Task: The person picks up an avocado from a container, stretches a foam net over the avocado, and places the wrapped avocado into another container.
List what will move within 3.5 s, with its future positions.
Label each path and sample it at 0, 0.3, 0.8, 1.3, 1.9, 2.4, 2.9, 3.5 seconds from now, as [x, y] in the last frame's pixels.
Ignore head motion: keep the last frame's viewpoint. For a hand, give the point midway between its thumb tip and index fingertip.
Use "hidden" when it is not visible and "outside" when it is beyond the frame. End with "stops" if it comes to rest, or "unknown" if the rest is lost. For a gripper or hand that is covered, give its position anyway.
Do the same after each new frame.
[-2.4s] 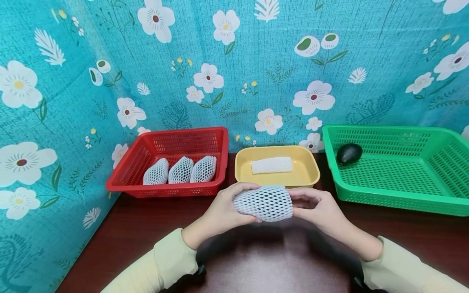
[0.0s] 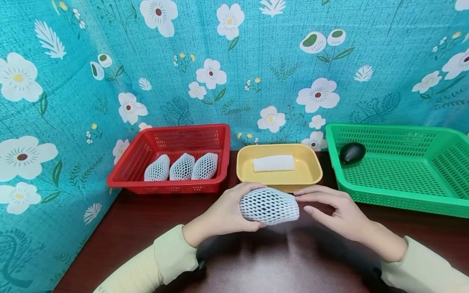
dark green avocado: [265, 205] [266, 206] [264, 204] [240, 186] [195, 164] [161, 153] [157, 157] [163, 159]
white foam net: [270, 206] [271, 206] [268, 204] [244, 186] [198, 164] [162, 152] [157, 156] [164, 158]
left hand: [270, 207] [272, 206] [270, 205] [245, 187] [201, 163] [163, 154] [157, 159] [166, 161]
right hand: [305, 207] [313, 205] [332, 186] [345, 165] [351, 153] [354, 150] stops

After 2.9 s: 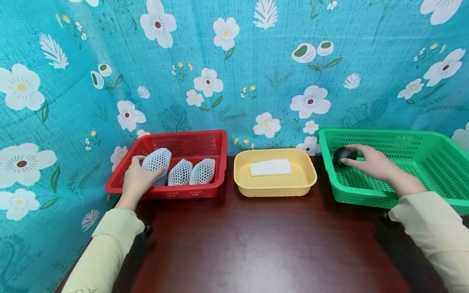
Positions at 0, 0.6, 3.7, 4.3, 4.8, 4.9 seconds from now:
left hand: [155, 165] [164, 166] [178, 154] [194, 160] [210, 165] [213, 166]

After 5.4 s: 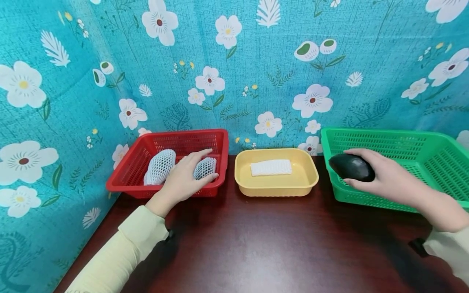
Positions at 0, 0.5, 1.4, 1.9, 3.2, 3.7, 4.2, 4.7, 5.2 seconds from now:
dark green avocado: [352, 168] [332, 182] [296, 210] [288, 221] [284, 220] stops
white foam net: [271, 168] [271, 168] [271, 168] [271, 168] [275, 167] [275, 168] [276, 165] stops
left hand: [217, 164] [229, 164] [255, 166] [267, 168] [271, 166] [267, 171] [265, 171] [270, 165] [268, 166]
right hand: [350, 168] [328, 182] [293, 213] [286, 225] [281, 222] [279, 222] [280, 223] [283, 221] [284, 217]

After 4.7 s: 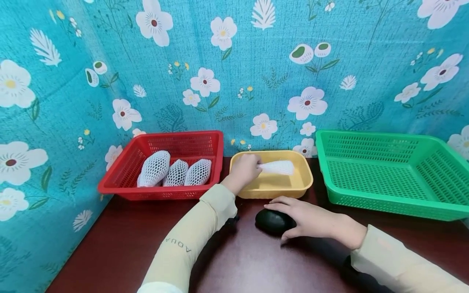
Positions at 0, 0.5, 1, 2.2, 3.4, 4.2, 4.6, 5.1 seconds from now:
white foam net: [276, 168] [273, 167] [267, 169] [260, 200] [262, 205] [262, 222] [261, 219] [262, 218]
left hand: [265, 167] [262, 168] [256, 172] [251, 203] [254, 195] [258, 216] [249, 207] [256, 215]
right hand: [277, 223] [278, 219] [285, 208] [277, 205] [285, 216] [284, 222] [290, 233] [281, 216]

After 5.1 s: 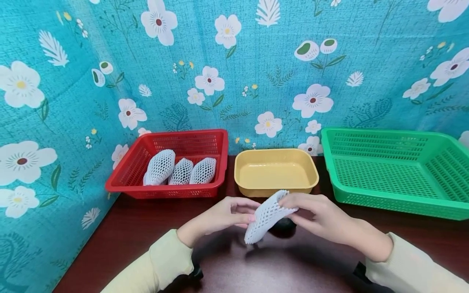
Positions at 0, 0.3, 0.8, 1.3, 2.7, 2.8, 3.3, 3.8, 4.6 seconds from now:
dark green avocado: [283, 228] [283, 228] [283, 228] [283, 228] [283, 228] [283, 228] [283, 228] [283, 228] [275, 217]
white foam net: [267, 216] [265, 216] [264, 217] [263, 214] [258, 203] [256, 202] [245, 192] [232, 194] [231, 202]
left hand: [262, 214] [259, 212] [253, 206] [264, 207] [264, 206] [264, 206] [248, 199] [236, 199] [234, 208]
right hand: [287, 215] [284, 224] [291, 233] [281, 220] [275, 213] [274, 211] [282, 191] [288, 199] [283, 218]

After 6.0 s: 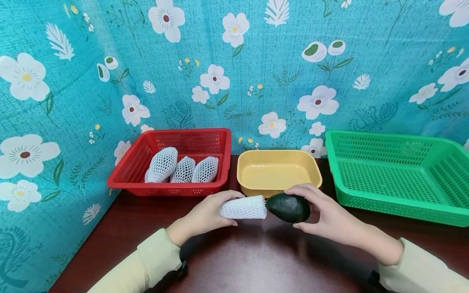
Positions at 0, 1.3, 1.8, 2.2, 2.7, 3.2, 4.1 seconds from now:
dark green avocado: [288, 208] [279, 209] [276, 209] [270, 213] [266, 213] [267, 210] [268, 208]
white foam net: [243, 208] [258, 209] [258, 211] [260, 213] [260, 214] [260, 211] [264, 209]
left hand: [245, 212] [263, 211] [264, 212] [267, 214] [270, 216] [263, 211] [265, 208]
right hand: [295, 211] [289, 213] [290, 212] [286, 216] [281, 216] [286, 213] [292, 211]

